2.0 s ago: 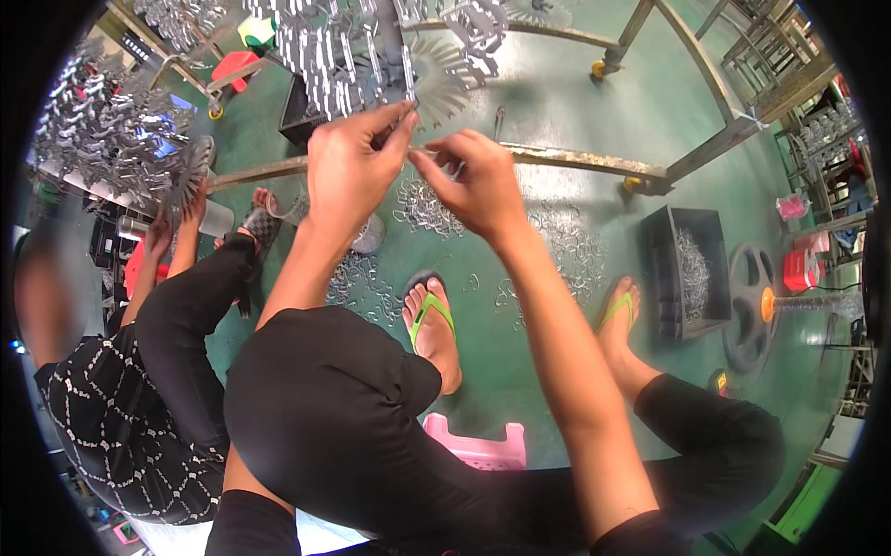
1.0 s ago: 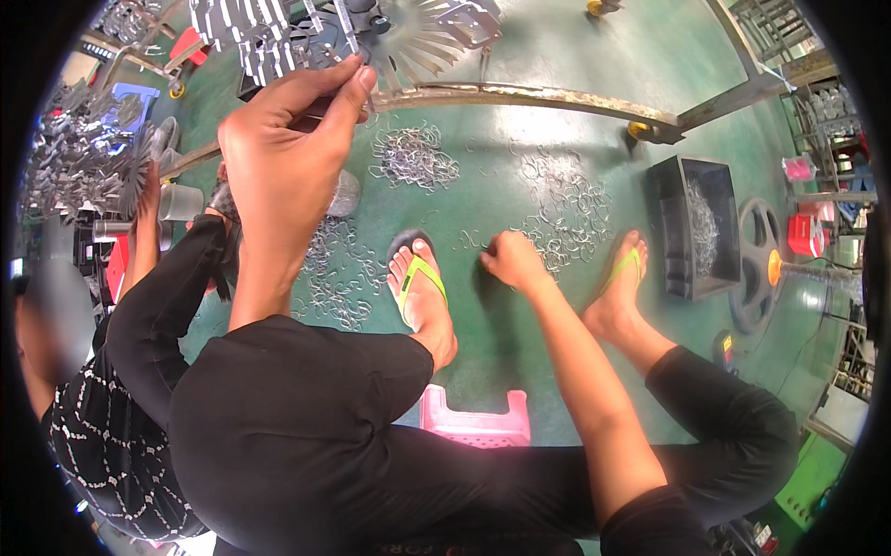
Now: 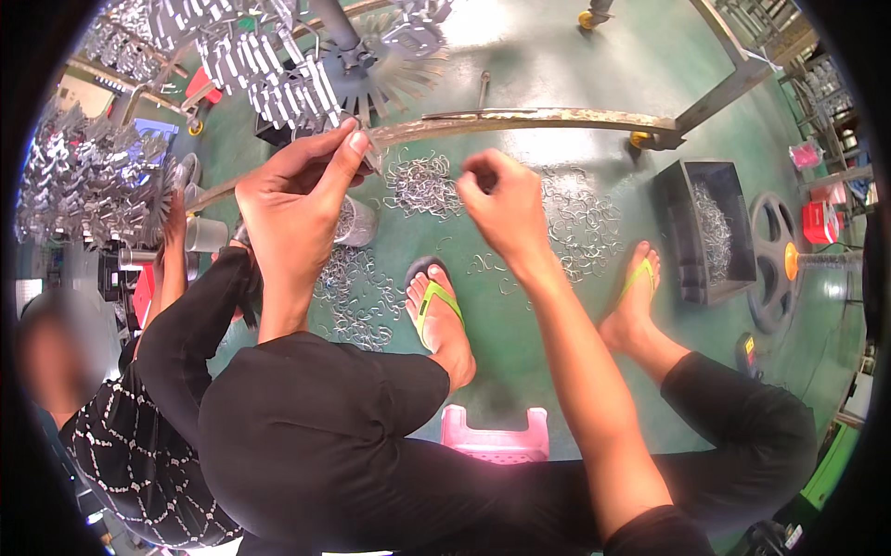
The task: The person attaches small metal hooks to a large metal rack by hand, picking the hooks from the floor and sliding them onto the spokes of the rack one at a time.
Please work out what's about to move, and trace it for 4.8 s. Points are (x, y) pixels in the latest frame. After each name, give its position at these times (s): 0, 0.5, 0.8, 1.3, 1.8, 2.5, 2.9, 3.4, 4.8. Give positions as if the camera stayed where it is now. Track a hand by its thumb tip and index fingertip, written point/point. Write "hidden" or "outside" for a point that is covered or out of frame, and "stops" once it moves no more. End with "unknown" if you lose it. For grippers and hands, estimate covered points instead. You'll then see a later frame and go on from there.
chain of silver metal brackets: (338, 111) (322, 113) (327, 125) (334, 109) (326, 100) (318, 109) (323, 113) (324, 114) (359, 95)
small metal hook: hidden hidden hidden (391, 202) (439, 225) (402, 180) (396, 155) stops
left hand: (359, 142)/(353, 126) (345, 157)/(341, 156) (352, 166)/(342, 168) (360, 147)/(355, 140) (350, 130)/(348, 117) (349, 144)/(342, 129) (355, 147)/(345, 135) (359, 144)/(346, 137) (373, 150)/(354, 126)
right hand: (466, 179)/(469, 174) (418, 218)/(422, 215) (384, 195)/(385, 196) (395, 209)/(398, 208) (443, 225)/(442, 219) (415, 187)/(405, 176) (412, 161)/(405, 142) (414, 169)/(408, 156) (400, 173)/(399, 163)

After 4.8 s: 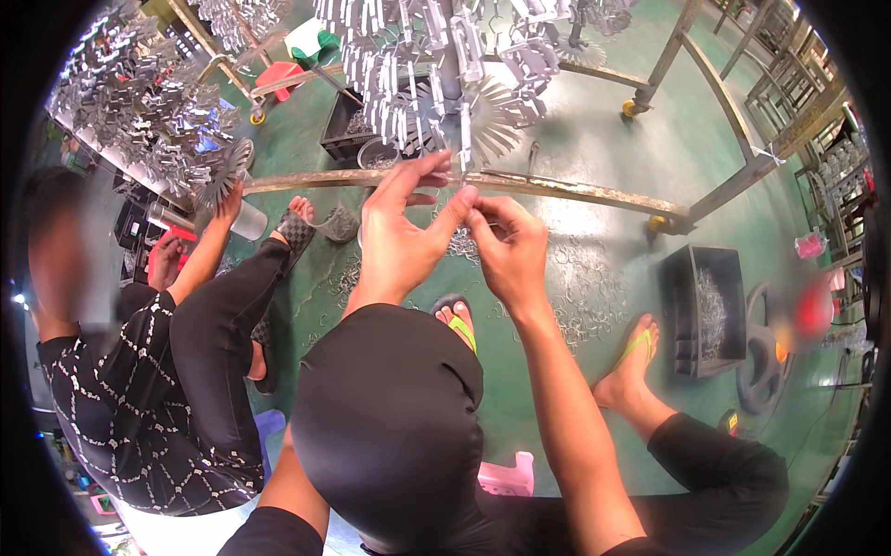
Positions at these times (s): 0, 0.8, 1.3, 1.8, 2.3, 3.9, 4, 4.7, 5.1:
chain of silver metal brackets: (464, 142) (434, 158) (460, 154) (462, 119) (464, 107) outside outside (550, 118) (547, 105)
small metal hook: (469, 203) (503, 207) hidden hidden hidden hidden hidden hidden hidden
left hand: (465, 189)/(452, 165) (449, 203)/(447, 185) (469, 225)/(474, 195) (468, 226)/(476, 202) (463, 227)/(475, 204) outside outside (622, 99)/(569, 69) (593, 81)/(544, 60)
right hand: (472, 213)/(471, 205) (509, 216)/(507, 206) (518, 119)/(514, 109) (471, 12)/(466, 6) outside outside outside (580, 230)/(584, 232) (546, 256)/(548, 261)

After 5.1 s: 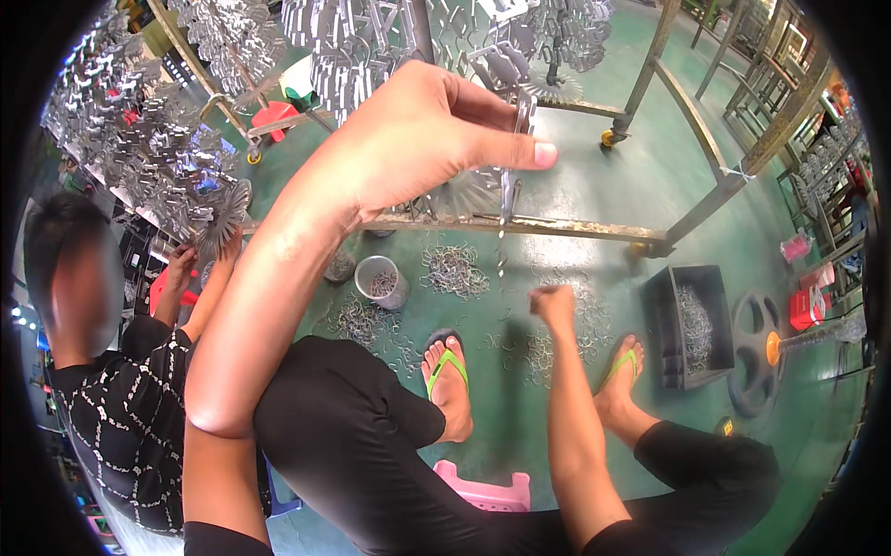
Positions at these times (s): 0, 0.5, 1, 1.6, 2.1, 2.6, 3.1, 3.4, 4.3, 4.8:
chain of silver metal brackets: (512, 178) (520, 160) (521, 219) (558, 143) (519, 81) (503, 68) (474, 92) (465, 110) (409, 159) (422, 172)
small metal hook: hidden (549, 121) (549, 102) (562, 35) outside outside hidden hidden hidden hidden
left hand: (548, 160)/(510, 131) (532, 192)/(517, 160) (552, 185)/(532, 151) outside outside outside (425, 194)/(422, 177) (463, 213)/(452, 188) (423, 198)/(418, 179) (440, 215)/(439, 190)
right hand: (530, 288)/(531, 292) (570, 127)/(566, 114) (571, 109)/(562, 93) (579, 44)/(567, 37) outside outside outside outside (553, 303)/(563, 296) (533, 336)/(533, 330)

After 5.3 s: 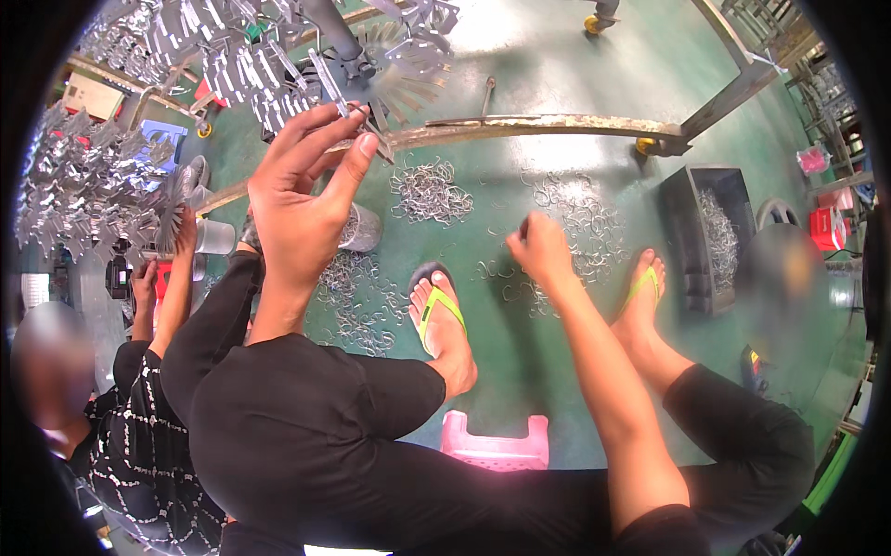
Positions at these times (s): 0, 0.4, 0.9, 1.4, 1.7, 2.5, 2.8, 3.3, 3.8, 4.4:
chain of silver metal brackets: (334, 90) (333, 88) (331, 98) (339, 92) (343, 94) (365, 114) (361, 105) (366, 104) (391, 92) (383, 91)
small metal hook: (510, 236) (500, 207) (409, 144) (406, 156) (402, 162) hidden hidden hidden hidden hidden
left hand: (361, 146)/(355, 112) (365, 147)/(359, 117) (365, 151)/(359, 119) (368, 152)/(359, 121) (362, 150)/(355, 125) (402, 186)/(397, 174) (368, 165)/(380, 161) (334, 143)/(357, 140) (344, 156)/(365, 149) (335, 168)/(355, 163)
right hand: (514, 235)/(522, 233) (501, 211)/(501, 207) (424, 165)/(421, 150) (419, 168)/(419, 154) (411, 169)/(411, 156) (392, 163)/(412, 156) (381, 138)/(412, 140) (379, 126)/(407, 128) (393, 141)/(413, 146) (381, 153)/(401, 155)

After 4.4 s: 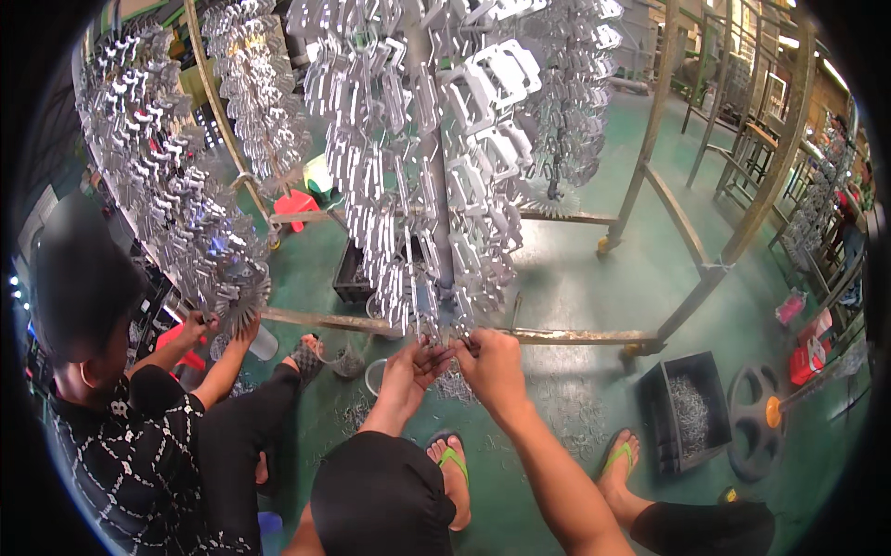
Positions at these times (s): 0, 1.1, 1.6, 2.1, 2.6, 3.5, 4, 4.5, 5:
chain of silver metal brackets: (466, 306) (461, 296) (462, 294) (460, 299) (469, 296) (487, 311) (481, 317) (474, 340) (465, 330)
left hand: (412, 342)/(425, 343) (412, 341)/(430, 343) (410, 339)/(428, 343) (415, 339)/(432, 346) (419, 342)/(438, 346) (433, 344)/(453, 349) (423, 345)/(440, 353) (478, 386)/(472, 353) (469, 386)/(472, 354)
right hand: (457, 345)/(467, 349) (453, 340)/(463, 345) (452, 338)/(462, 341) (454, 340)/(464, 342) (463, 342)/(475, 343) (484, 348)/(493, 348) (477, 351)/(491, 356) (470, 390)/(480, 388) (523, 330)/(518, 317)

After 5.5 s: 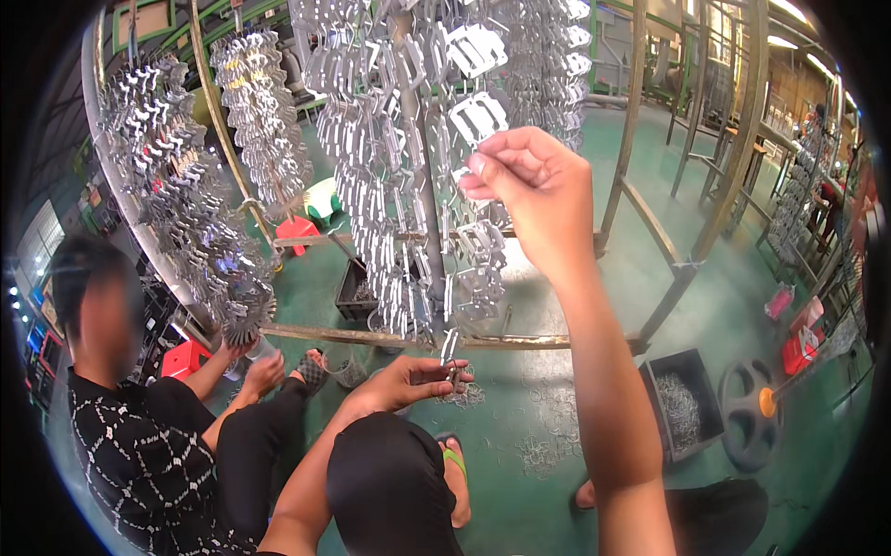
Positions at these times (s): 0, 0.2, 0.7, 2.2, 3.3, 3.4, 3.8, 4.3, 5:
chain of silver metal brackets: (450, 299) (448, 289) (478, 218) (512, 301) (503, 291) (502, 296) (515, 306) (501, 283) (521, 239)
small metal hook: hidden hidden hidden hidden (537, 225) (527, 229) (526, 233) (519, 217) (524, 110)
left hand: (451, 389)/(467, 366) (450, 391)/(467, 367) (434, 240)/(417, 263) (547, 260)/(538, 242) (527, 287)/(521, 262) (530, 291)/(526, 265) (529, 297)/(532, 269) (524, 292)/(517, 245) (475, 37)/(450, 51)
right hand: (480, 159)/(479, 152) (463, 110)/(459, 107) (466, 111)/(466, 119) (577, 208)/(592, 212) (550, 236)/(549, 226) (544, 237)/(542, 224) (541, 237)/(536, 226) (533, 224)/(539, 212) (532, 117)/(534, 108)

